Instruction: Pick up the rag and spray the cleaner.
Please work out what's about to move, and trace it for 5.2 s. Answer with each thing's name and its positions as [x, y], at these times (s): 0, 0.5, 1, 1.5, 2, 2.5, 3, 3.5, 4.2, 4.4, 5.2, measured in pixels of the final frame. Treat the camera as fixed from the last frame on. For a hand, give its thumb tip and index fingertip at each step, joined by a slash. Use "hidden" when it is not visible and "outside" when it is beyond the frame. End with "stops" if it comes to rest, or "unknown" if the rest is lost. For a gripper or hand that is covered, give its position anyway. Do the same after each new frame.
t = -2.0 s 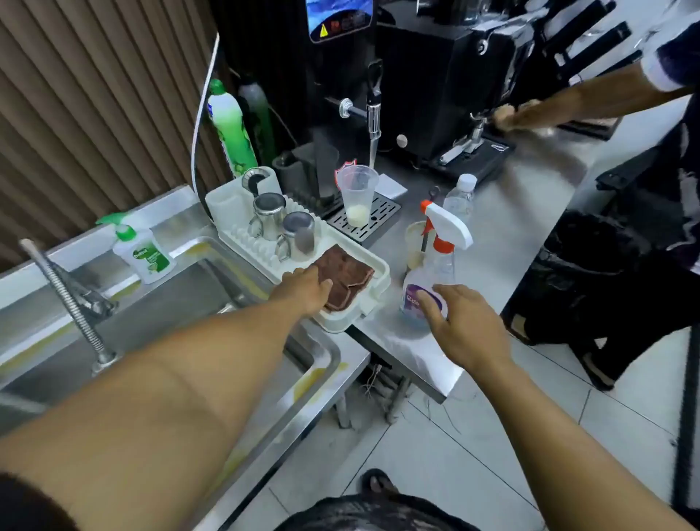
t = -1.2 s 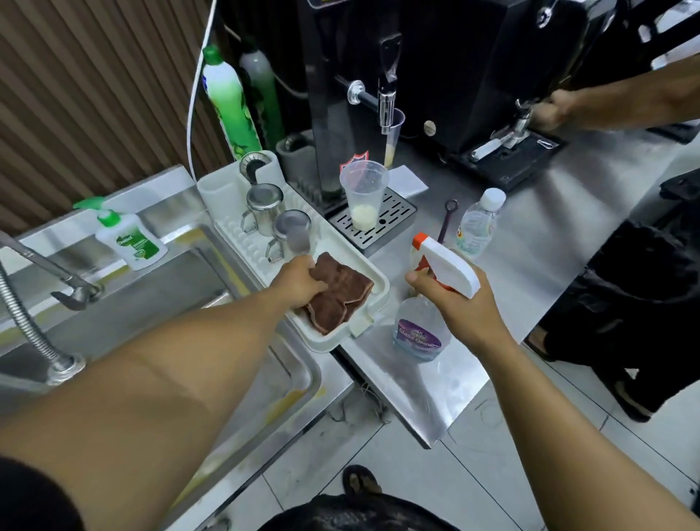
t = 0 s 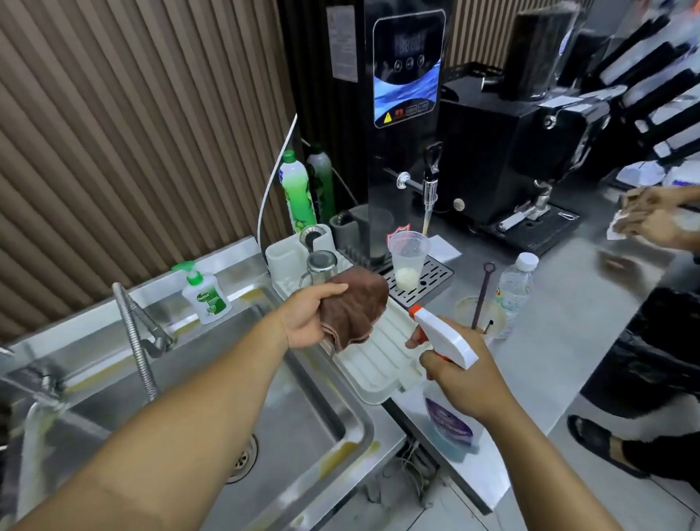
brown rag: [353, 305] [345, 305] [340, 304] [342, 294] [349, 285] [354, 286] [366, 287] [369, 287] [383, 288] [387, 289] [391, 308]
spray cleaner bottle with white trigger head: [451, 385] [438, 392] [439, 382] [450, 387] [449, 403] [478, 401] [479, 400] [475, 398] [498, 399] [500, 396] [497, 359]
left hand: [351, 292]/[363, 290] [328, 278]/[354, 285] [322, 280]/[347, 284] [323, 271]/[351, 276] [328, 260]/[355, 263] [335, 260]/[362, 263] [348, 260]/[375, 267] [350, 260]/[378, 267] [364, 261]/[391, 269] [367, 262]/[394, 270] [373, 282]/[402, 288]
right hand: [427, 357]/[409, 336] [407, 363]/[388, 347] [409, 350]/[406, 348] [421, 352]/[408, 342] [413, 373]/[411, 372] [446, 363]/[443, 362] [449, 364]/[446, 364] [445, 364]/[444, 364] [474, 361]/[465, 346] [474, 356]/[467, 326] [488, 324]/[495, 323]

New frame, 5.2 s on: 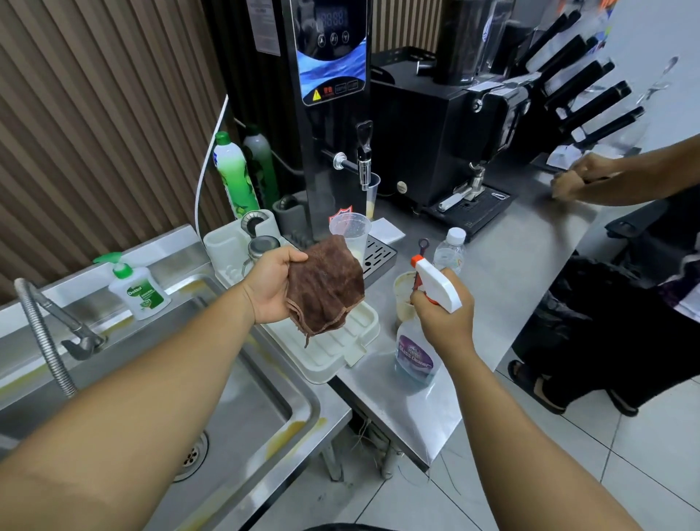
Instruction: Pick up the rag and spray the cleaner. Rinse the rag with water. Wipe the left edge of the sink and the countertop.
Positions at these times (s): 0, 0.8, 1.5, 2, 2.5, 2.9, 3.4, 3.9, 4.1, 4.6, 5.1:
brown rag: [325, 285] [333, 286] [317, 317] [218, 324] [4, 427] outside outside outside outside outside outside
flexible metal hose faucet: [30, 307] [30, 307] [30, 307] [30, 307] [30, 307] [30, 307] [8, 289] [62, 269] [76, 259] [93, 243] [94, 251]
left hand: [308, 261]/[336, 265] [314, 261]/[341, 268] [305, 288]/[331, 295] [224, 303]/[231, 292] outside/[7, 374] outside outside outside outside outside outside
right hand: [416, 294]/[422, 293] [423, 316]/[446, 308] [377, 325]/[371, 336] [242, 283]/[242, 284] [11, 359]/[6, 359] outside [30, 412]/[37, 361] [120, 356]/[128, 321] [141, 325]/[141, 294] [154, 282]/[156, 258] [152, 324]/[155, 290]

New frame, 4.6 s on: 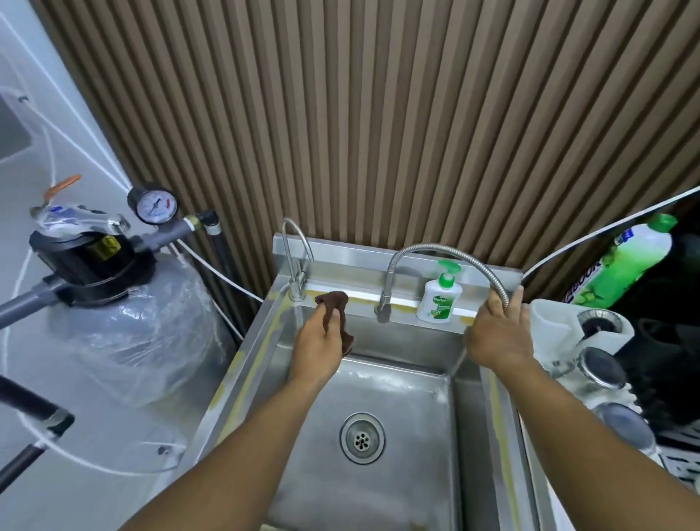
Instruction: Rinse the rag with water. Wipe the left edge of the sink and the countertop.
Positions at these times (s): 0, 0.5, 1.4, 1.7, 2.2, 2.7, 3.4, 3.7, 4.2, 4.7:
brown rag: [337, 315] [334, 307] [305, 275] [306, 251] [313, 245] [300, 244] [332, 261] [349, 295] [335, 295] [323, 294]
flexible metal hose faucet: [456, 253] [451, 260] [462, 271] [465, 276] [468, 278] stops
left hand: [335, 310]/[344, 301] [331, 300]/[335, 298] [304, 269]/[304, 270] [322, 244]/[311, 243] [327, 246]/[309, 235] [322, 242]/[302, 240] [346, 281]/[340, 259] [348, 312]/[357, 295] [348, 307]/[340, 289] [345, 312]/[332, 289]
right hand: [477, 324]/[490, 299] [446, 355]/[467, 327] [379, 298]/[386, 295] stops

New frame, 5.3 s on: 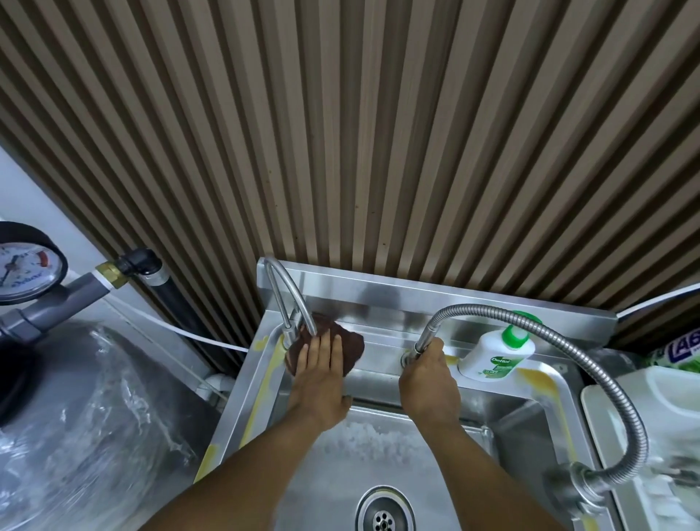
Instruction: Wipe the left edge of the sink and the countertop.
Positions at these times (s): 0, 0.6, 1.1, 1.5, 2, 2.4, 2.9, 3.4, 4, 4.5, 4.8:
brown rag: [326, 344] [363, 346] [316, 351] [321, 349] [316, 346] [307, 349] [322, 343] [356, 350] [364, 349] [350, 355] [334, 355]
left hand: [351, 390]/[336, 332] [362, 387]/[395, 342] [357, 383]/[329, 326] [355, 390]/[329, 330] [356, 351]/[323, 327] [360, 339]/[317, 317] [341, 343]/[318, 335] [389, 378]/[392, 337] [392, 379]/[406, 350] [352, 379]/[377, 338] [337, 381]/[353, 336]

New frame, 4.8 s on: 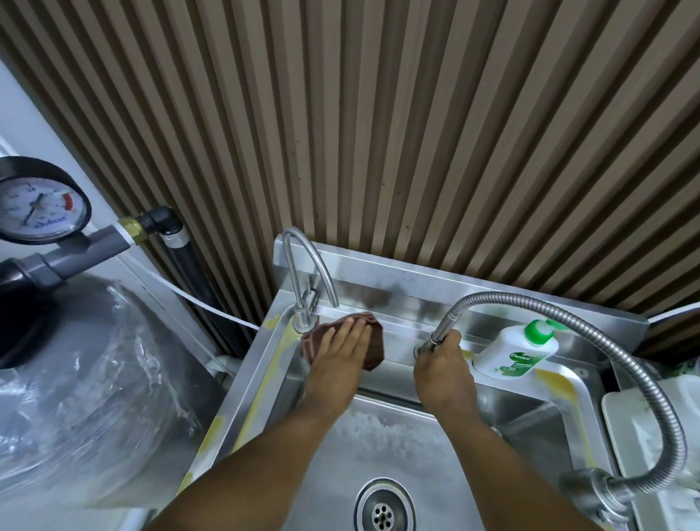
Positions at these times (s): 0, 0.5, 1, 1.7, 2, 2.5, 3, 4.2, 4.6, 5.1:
brown rag: [345, 339] [350, 385] [349, 346] [336, 364] [384, 373] [338, 367] [307, 354] [276, 353] [278, 344] [275, 358]
flexible metal hose faucet: [586, 330] [583, 324] [582, 324] [583, 322] [578, 323] [586, 325] [572, 315] [540, 304] stops
left hand: [347, 367]/[365, 322] [350, 375]/[352, 366] [331, 312]/[362, 331] [345, 304]/[356, 330] [386, 312]/[413, 335] [342, 307]/[352, 328] [296, 348]/[317, 339] [291, 393]/[286, 363] [301, 371]/[290, 328] [297, 386]/[280, 336]
right hand: [425, 345]/[434, 344] [425, 345]/[434, 346] [426, 346]/[436, 344] [425, 345]/[433, 343] [425, 346]/[434, 343] [425, 345]/[434, 344] [418, 343]/[442, 340] [343, 391]/[368, 335] [348, 399]/[368, 336] [353, 406]/[367, 337]

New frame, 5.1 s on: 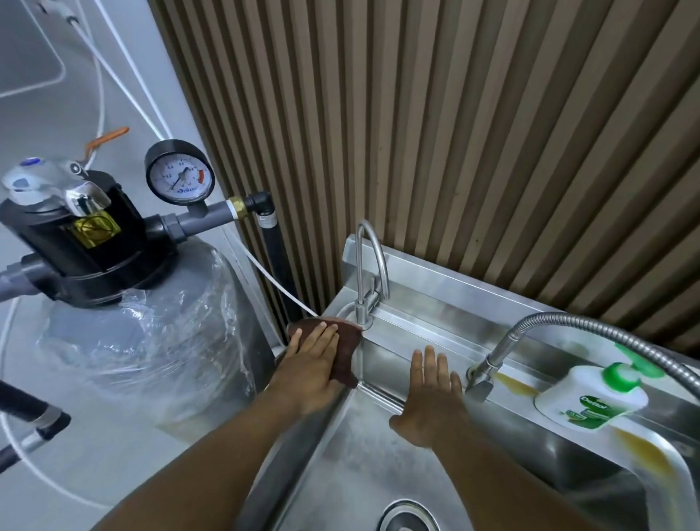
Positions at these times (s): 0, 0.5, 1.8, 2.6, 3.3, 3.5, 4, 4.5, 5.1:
brown rag: [328, 345] [342, 318] [329, 339] [312, 370] [345, 313] [345, 305] [292, 388] [327, 345] [331, 336]
left hand: [344, 374]/[337, 327] [354, 341]/[354, 318] [348, 371]/[362, 339] [327, 411]/[339, 364] [358, 340]/[348, 294] [360, 340]/[351, 291] [298, 442]/[312, 393] [352, 378]/[354, 334] [353, 364]/[353, 322]

